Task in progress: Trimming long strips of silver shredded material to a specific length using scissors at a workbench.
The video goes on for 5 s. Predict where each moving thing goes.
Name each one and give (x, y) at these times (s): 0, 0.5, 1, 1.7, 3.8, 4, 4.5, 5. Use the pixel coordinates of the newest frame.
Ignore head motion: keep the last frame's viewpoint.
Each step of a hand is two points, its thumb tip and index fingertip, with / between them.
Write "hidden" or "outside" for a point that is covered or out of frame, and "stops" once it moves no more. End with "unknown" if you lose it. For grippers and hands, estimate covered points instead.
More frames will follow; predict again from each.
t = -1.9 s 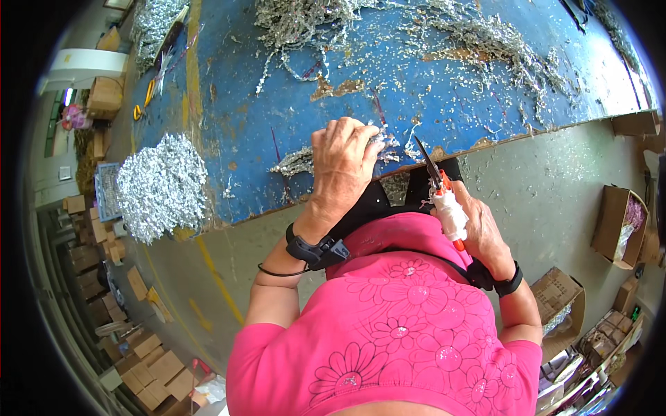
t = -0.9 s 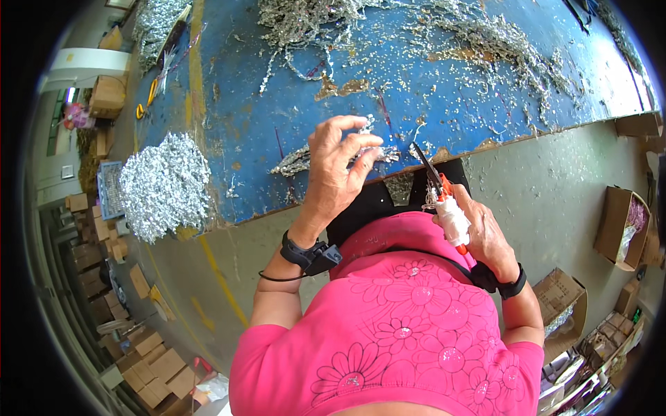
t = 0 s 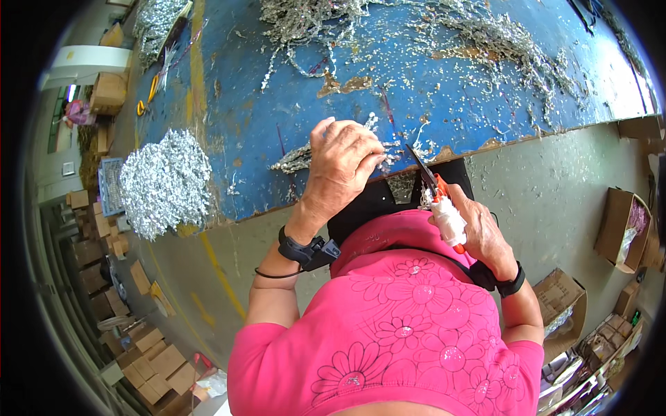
red-handled scissors with white wrap: (437, 191) (430, 197) (423, 197) (423, 193) (468, 169) (501, 155) (493, 133) (461, 148)
bundle of silver tinsel strips: (329, 155) (331, 155) (333, 157) (334, 159) (350, 157) (358, 154) (235, 226) (149, 184)
left hand: (379, 155)/(379, 150) (377, 147)/(377, 143) (382, 154)/(380, 150) (386, 158)/(382, 153) (319, 152)/(315, 132) (313, 161)/(303, 144) (203, 230)/(202, 220) (124, 168)/(120, 170)
right hand: (437, 220)/(444, 193) (432, 224)/(436, 189) (419, 223)/(430, 178) (423, 214)/(432, 182) (482, 172)/(476, 172) (509, 142)/(497, 150) (500, 123)/(488, 121) (461, 171)/(457, 152)

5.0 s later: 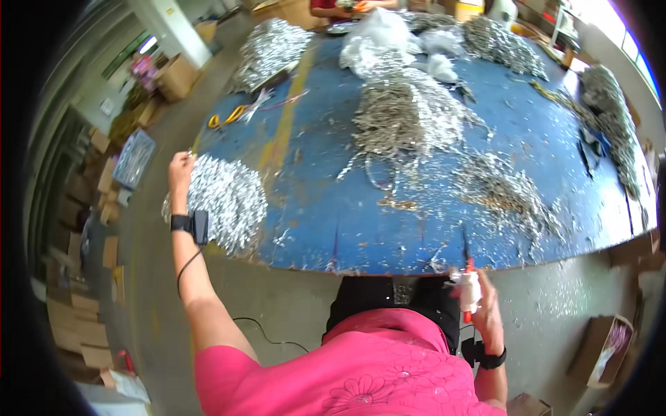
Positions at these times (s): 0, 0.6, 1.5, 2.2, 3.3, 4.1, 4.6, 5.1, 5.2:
red-handled scissors with white wrap: (468, 272) (493, 272) (488, 279) (490, 262) (517, 237) stops
bundle of silver tinsel strips: hidden hidden hidden hidden (371, 115) (435, 207) (500, 293) (512, 299) (556, 313)
bundle of silver tinsel strips: hidden hidden hidden hidden hidden hidden (449, 250) (457, 283) (477, 250)
left hand: (192, 153)/(187, 151) (346, 128)/(343, 120) (371, 154)/(369, 149) (373, 19)/(374, 17) (354, 91)/(355, 86) (414, 212)/(415, 178) (393, 138)/(399, 133) (435, 252)/(444, 246) (431, 221)/(435, 218)
right hand: (462, 291)/(463, 277) (489, 284)/(480, 278) (476, 292)/(484, 282) (490, 281)/(504, 257) (454, 253)/(468, 219) (458, 212)/(454, 206) (532, 274)/(522, 269) (555, 285)/(549, 275) (604, 326)/(602, 309)

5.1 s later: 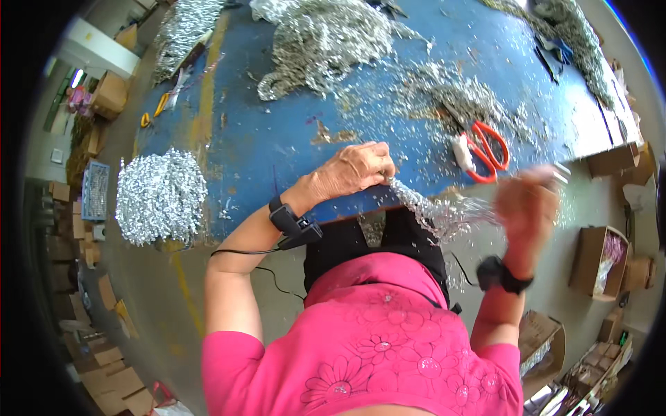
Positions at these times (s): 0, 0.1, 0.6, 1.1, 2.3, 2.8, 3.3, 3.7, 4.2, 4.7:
bundle of silver tinsel strips: (484, 213) (544, 223) (408, 200) (383, 202) (396, 194) (307, 208) (333, 209) (332, 190) (330, 190) (327, 195)
bundle of silver tinsel strips: (418, 206) (431, 164) (339, 89) stops
left hand: (383, 178)/(391, 168) (367, 145)/(371, 141) (416, 193)/(419, 173) (364, 196)/(375, 181) (326, 244)/(331, 227) (293, 227)/(293, 215) (271, 204)/(270, 193) (285, 200)/(284, 193) (275, 205)/(276, 198) (268, 210)/(271, 204)
right hand: (534, 189)/(524, 177) (608, 235)/(601, 214) (396, 202)/(391, 201) (381, 215)/(381, 209) (450, 145)/(437, 136) (426, 220)/(410, 164) (379, 231)/(366, 208) (388, 193)/(376, 174) (389, 185)/(382, 170) (386, 187)/(381, 176)

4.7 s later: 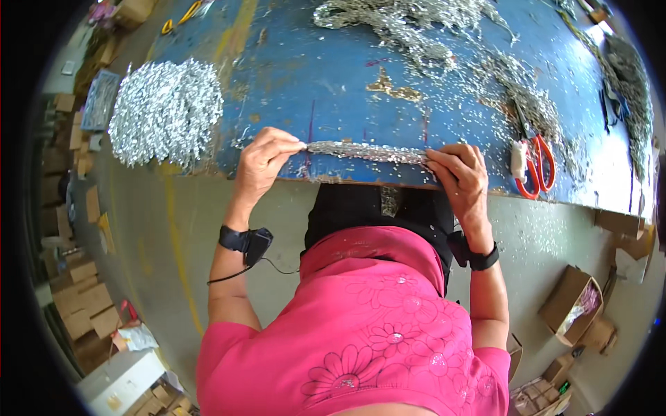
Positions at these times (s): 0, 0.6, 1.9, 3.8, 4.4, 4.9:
red-handled scissors with white wrap: (530, 151) (530, 151) (530, 151) (433, 218) (433, 209) (435, 210)
bundle of silver tinsel strips: (368, 153) (377, 153) (353, 151) (364, 152) (365, 152) (354, 150)
left hand: (292, 151)/(300, 145) (301, 153)/(306, 147) (416, 168)/(417, 157) (411, 160)/(421, 154) (414, 165)/(429, 160) (415, 163)/(427, 158)
right hand: (434, 165)/(434, 153) (440, 167)/(439, 152) (432, 164)/(433, 153) (411, 262)/(415, 227) (408, 241)/(417, 215) (422, 238)/(424, 219)

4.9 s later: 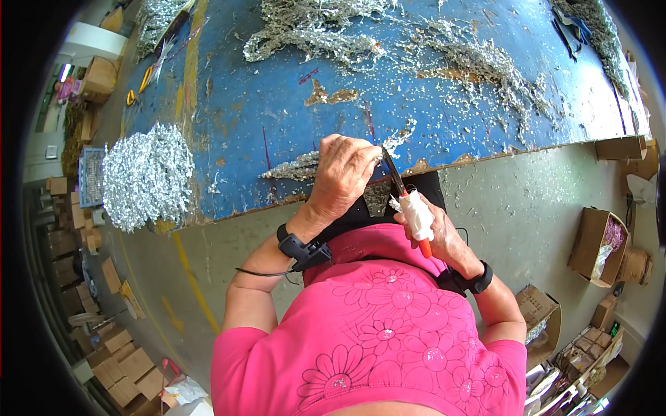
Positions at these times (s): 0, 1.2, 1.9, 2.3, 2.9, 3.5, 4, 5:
red-handled scissors with white wrap: (406, 198) (410, 200) (405, 198) (397, 192) (398, 191) (460, 187) (456, 177) (456, 182)
bundle of silver tinsel strips: (317, 164) (320, 164) (300, 154) (306, 159) (307, 161) (310, 147) (183, 204) hidden
left hand: (371, 159)/(378, 150) (375, 165)/(383, 159) (343, 132)/(346, 125) (351, 141)/(360, 140) (358, 152)/(366, 159) (248, 165)/(242, 143) (164, 221)/(158, 208) (282, 54)/(282, 44)
right hand: (405, 229)/(401, 210) (405, 222)/(405, 212) (401, 230)/(402, 214) (386, 229)/(400, 178) (390, 219)/(400, 185) (456, 191)/(438, 188) (463, 172)/(442, 193) (454, 199)/(458, 173)

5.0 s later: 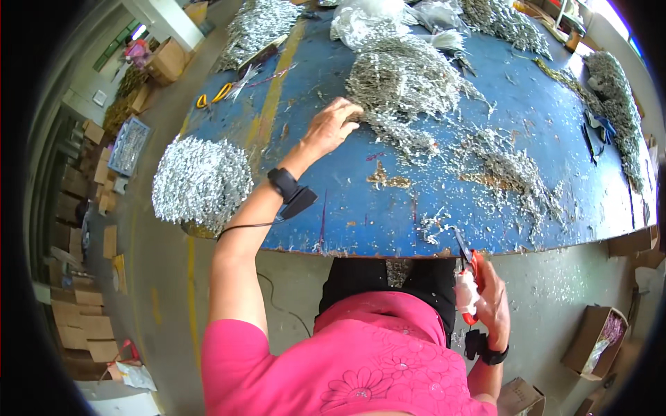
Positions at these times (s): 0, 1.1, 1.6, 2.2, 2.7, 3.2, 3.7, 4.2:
red-handled scissors with white wrap: (469, 268) (504, 221) stops
bundle of silver tinsel strips: (398, 133) (387, 175) (390, 204) (388, 234) (374, 230) (367, 228) (367, 230) (373, 231)
left hand: (354, 126)/(356, 116) (383, 146)/(394, 137) (333, 194)/(340, 187) (332, 230)/(337, 226) (329, 228)/(333, 220) (316, 232)/(317, 226) stops
right hand: (465, 281)/(473, 261) (438, 227)/(450, 201) (433, 225)/(421, 203) (437, 236)/(436, 212) (414, 244)/(406, 220) (417, 232)/(411, 216) (424, 238)/(423, 226) (429, 236)/(427, 224)

